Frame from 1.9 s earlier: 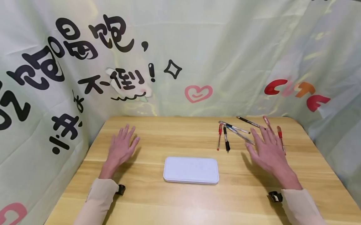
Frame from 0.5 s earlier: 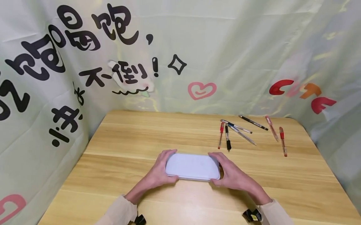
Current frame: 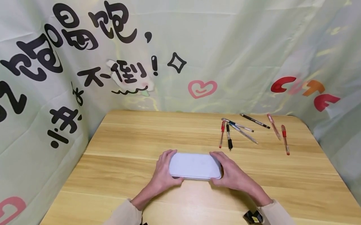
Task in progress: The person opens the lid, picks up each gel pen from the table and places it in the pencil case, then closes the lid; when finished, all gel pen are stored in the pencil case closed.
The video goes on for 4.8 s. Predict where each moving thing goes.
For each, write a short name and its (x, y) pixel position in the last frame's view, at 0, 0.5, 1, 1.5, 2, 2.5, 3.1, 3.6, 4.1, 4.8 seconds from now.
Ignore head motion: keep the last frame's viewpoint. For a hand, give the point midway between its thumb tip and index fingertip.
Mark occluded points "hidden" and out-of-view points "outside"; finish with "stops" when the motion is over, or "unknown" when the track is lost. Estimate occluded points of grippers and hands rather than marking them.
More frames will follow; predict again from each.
pale lavender pencil case: (195, 166) (194, 166) (192, 165) (191, 165) (192, 159) (193, 155) stops
left hand: (183, 166) (184, 166) (183, 165) (175, 163) (174, 164) (176, 164) stops
right hand: (213, 167) (211, 168) (212, 166) (213, 164) (221, 143) (221, 141) (220, 144) (225, 141) (259, 130) (291, 141)

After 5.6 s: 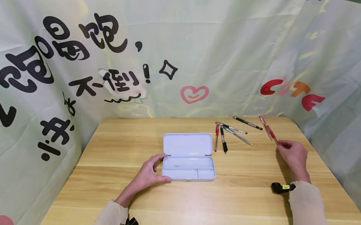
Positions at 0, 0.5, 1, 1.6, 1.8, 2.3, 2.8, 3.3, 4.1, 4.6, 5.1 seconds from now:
red gel pen: (274, 137) (260, 128) (233, 129) (201, 144) (193, 152) (187, 162) (185, 166) stops
right hand: (283, 145) (271, 136) (246, 137) (214, 149) (206, 156) (198, 164) (196, 166) (202, 158) (251, 132) (272, 128) (272, 133)

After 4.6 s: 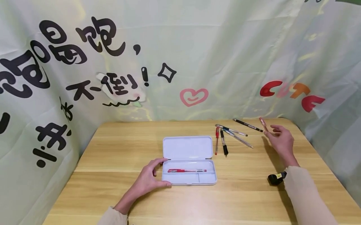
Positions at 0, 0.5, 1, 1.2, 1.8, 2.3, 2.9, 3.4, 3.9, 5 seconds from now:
pink gel pen: (266, 128) (265, 128) (262, 122) (253, 122) (209, 141) (187, 161) (185, 169) stops
right hand: (273, 129) (273, 135) (271, 131) (263, 131) (222, 149) (203, 166) (200, 169) (225, 147) (254, 124) (256, 128)

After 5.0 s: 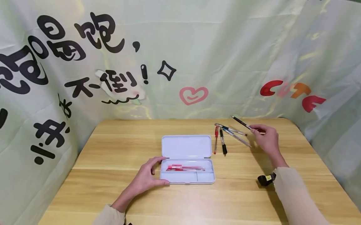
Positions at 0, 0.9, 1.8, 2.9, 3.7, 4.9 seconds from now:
black-barrel gel pen: (244, 124) (195, 155) (192, 164) stops
blue gel pen: (237, 137) (237, 137) (237, 137) (234, 136) (191, 157) (188, 161)
right hand: (256, 128) (207, 158) (229, 141) (246, 141) (209, 159) (228, 145)

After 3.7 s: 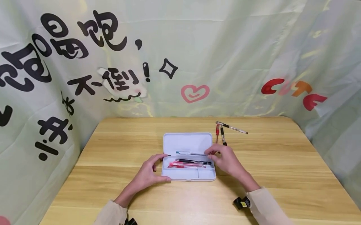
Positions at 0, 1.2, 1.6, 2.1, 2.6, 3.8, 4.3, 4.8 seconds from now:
black-capped gel pen: (223, 137) (224, 140) (224, 138) (226, 139) (212, 135) (192, 163) stops
right hand: (210, 156) (229, 143) (230, 145) (235, 146) (225, 143) (204, 165) (209, 158) (234, 133)

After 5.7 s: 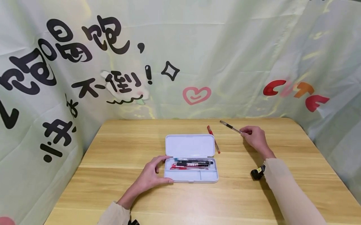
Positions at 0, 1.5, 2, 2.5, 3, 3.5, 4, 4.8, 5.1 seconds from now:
clear gel pen with black grip: (232, 128) (195, 153) (190, 161) stops
red gel pen: (214, 139) (214, 139) (214, 139) (214, 139) (213, 138) (213, 143) (214, 135) (195, 145) (186, 161)
right hand: (245, 133) (211, 156) (206, 162) (217, 146) (221, 146) (223, 149) (227, 145) (214, 154) (206, 166)

